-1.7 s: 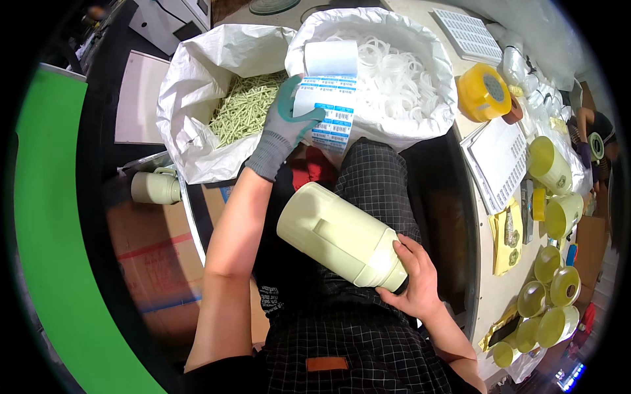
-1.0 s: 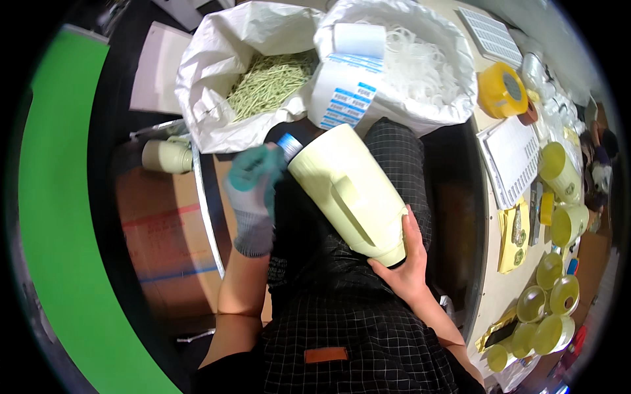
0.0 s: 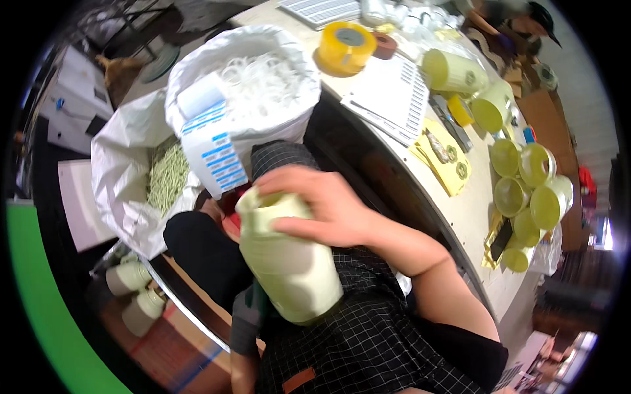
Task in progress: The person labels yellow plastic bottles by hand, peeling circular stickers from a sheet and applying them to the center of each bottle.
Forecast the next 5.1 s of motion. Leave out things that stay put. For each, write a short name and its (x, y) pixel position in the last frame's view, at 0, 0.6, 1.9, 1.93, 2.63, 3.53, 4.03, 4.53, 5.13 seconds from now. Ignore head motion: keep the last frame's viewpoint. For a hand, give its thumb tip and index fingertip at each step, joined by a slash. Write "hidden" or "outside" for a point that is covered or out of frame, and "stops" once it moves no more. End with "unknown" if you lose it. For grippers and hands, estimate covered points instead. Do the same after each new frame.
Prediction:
pale yellow plastic bottle with handle: (288, 254) (295, 243) (267, 238) (267, 241) (271, 244) (255, 243) (256, 253) (290, 215) (290, 215)
small metal blade tool: (437, 148) (433, 144) (301, 203) (300, 211) (271, 235) (275, 228) (408, 189) (459, 174) (481, 155)
small blue and white label: hidden hidden hidden hidden hidden hidden (289, 274) (300, 270) (321, 262)
clear brand logo sticker: hidden hidden (280, 206) (274, 216) (268, 240) (255, 233) hidden hidden hidden
round green flower sticker: hidden hidden hidden hidden hidden hidden (461, 170) (461, 170) (473, 138)
left hand: (249, 282)/(248, 267) (316, 214)/(313, 178) (281, 262)/(268, 250) (278, 269)/(264, 259) (307, 278)/(290, 271) (268, 264)/(236, 248) (209, 196)/(190, 180) (426, 196)/(435, 168) (445, 185)/(436, 161)
right hand: (273, 232)/(264, 193) (433, 148)/(437, 138) (316, 214)/(291, 200) (309, 224)/(282, 213) (302, 242)/(269, 237) (299, 233)/(287, 218) (400, 194)/(399, 179) (447, 179)/(449, 172) (466, 171)/(471, 151)

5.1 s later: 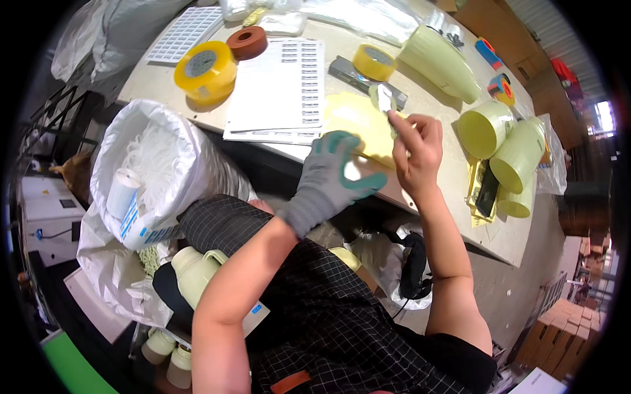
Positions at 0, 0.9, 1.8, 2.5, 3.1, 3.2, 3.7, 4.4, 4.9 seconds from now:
pale yellow plastic bottle with handle: (207, 284) (205, 311) (210, 257) outside stops
pale yellow plastic bottle with handle: (158, 345) (158, 345) (158, 345) (158, 345) (174, 356) (179, 366) (214, 327) (213, 326) (175, 333)
small metal blade tool: (395, 120) (211, 312) (244, 270) hidden hidden hidden (284, 140) stops
round green flower sticker: (382, 98) (208, 309) (194, 231) hidden hidden hidden hidden hidden hidden
left hand: (373, 169)/(356, 142) (205, 305)/(208, 306) (198, 318)/(197, 323) (169, 340)/(168, 353) (170, 357)/(171, 356) (176, 362)/(175, 364) (211, 321)/(194, 312) (236, 336)/(214, 330) (192, 336)/(148, 341)
right hand: (397, 139)/(389, 114) (230, 302)/(214, 285) (258, 247)/(236, 244) (340, 80)/(343, 59) (227, 242)/(200, 234) (222, 264)/(197, 259) (243, 357)/(192, 299) (230, 340)/(187, 314) (193, 341)/(152, 321)

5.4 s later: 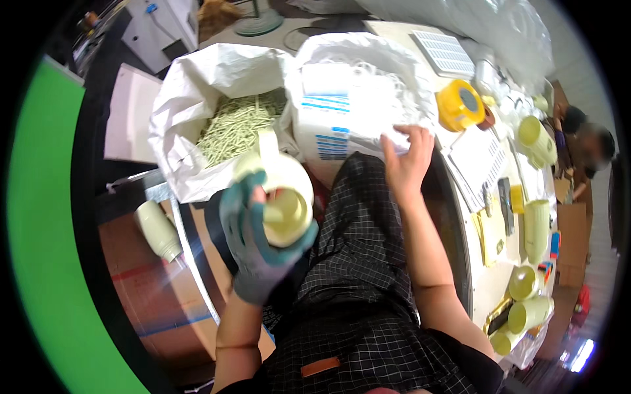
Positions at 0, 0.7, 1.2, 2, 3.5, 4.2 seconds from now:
pale yellow plastic bottle with handle: (276, 195) (332, 222) (323, 227) (324, 233) (344, 258) (337, 246)
white plastic ring: hidden (335, 198) (321, 214) hidden hidden hidden
left hand: (311, 218)/(261, 182) (347, 249)/(342, 214) (332, 246)/(322, 219) (307, 233)/(305, 229) (375, 275)/(377, 268) (291, 240)/(290, 235)
right hand: (382, 140)/(396, 126) (343, 237)/(350, 227) (337, 267)/(341, 245) (330, 271)/(333, 249) (400, 273)/(373, 263) (362, 298)/(378, 247)

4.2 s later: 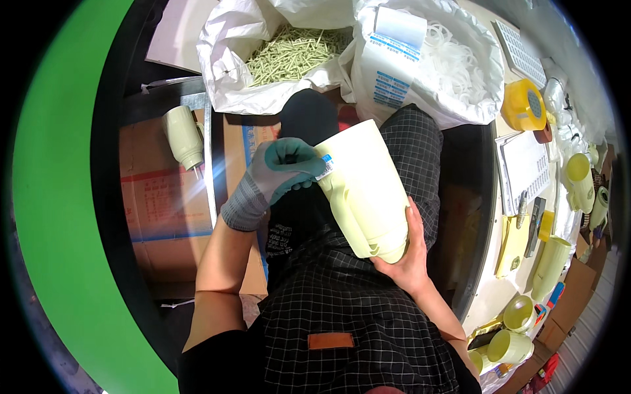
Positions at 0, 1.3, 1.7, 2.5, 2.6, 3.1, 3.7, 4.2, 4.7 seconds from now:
small metal blade tool: (522, 209) (524, 210) (538, 184) (524, 196) (516, 202) (421, 184) (400, 182) (399, 183) (407, 198)
clear brand logo sticker: hidden hidden hidden (502, 164) (495, 174) (388, 173) (379, 181) (379, 180) (367, 173)
left hand: (320, 165)/(319, 161) (429, 201)/(457, 170) (490, 210)/(509, 192) (441, 226)/(462, 211) (424, 206)/(445, 189) (355, 214)/(362, 190) (374, 235)/(370, 207) (376, 233)/(377, 200) (352, 157)/(348, 127)
right hand: (371, 255)/(406, 205) (511, 207)/(519, 202) (529, 182)/(532, 178) (497, 189)/(507, 175) (490, 198)/(500, 183) (405, 195)/(399, 174) (399, 202)/(388, 178) (401, 204)/(390, 177) (404, 209)/(408, 189)

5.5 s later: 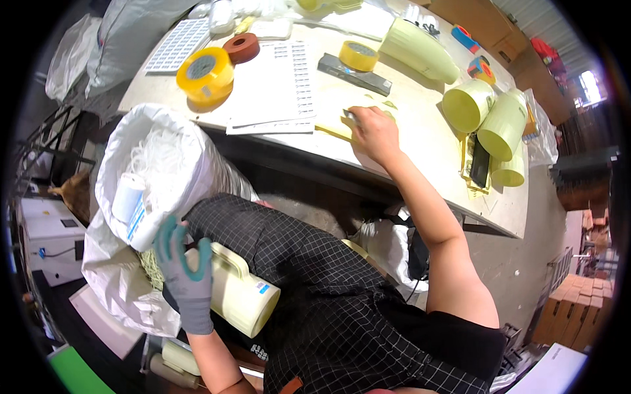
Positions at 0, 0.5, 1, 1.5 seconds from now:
pale yellow plastic bottle with handle: (232, 291) (224, 266) stops
small metal blade tool: (350, 116) (393, 135) (387, 128) (365, 133)
round green flower sticker: (400, 136) (400, 136) (380, 113) (346, 112)
left hand: (201, 243)/(183, 223) (379, 169)/(377, 133) (378, 171)/(374, 138) (361, 191)/(341, 151)
right hand: (356, 124)/(350, 110) (392, 139)/(391, 132) (389, 133)/(385, 125) (366, 143)/(356, 126)

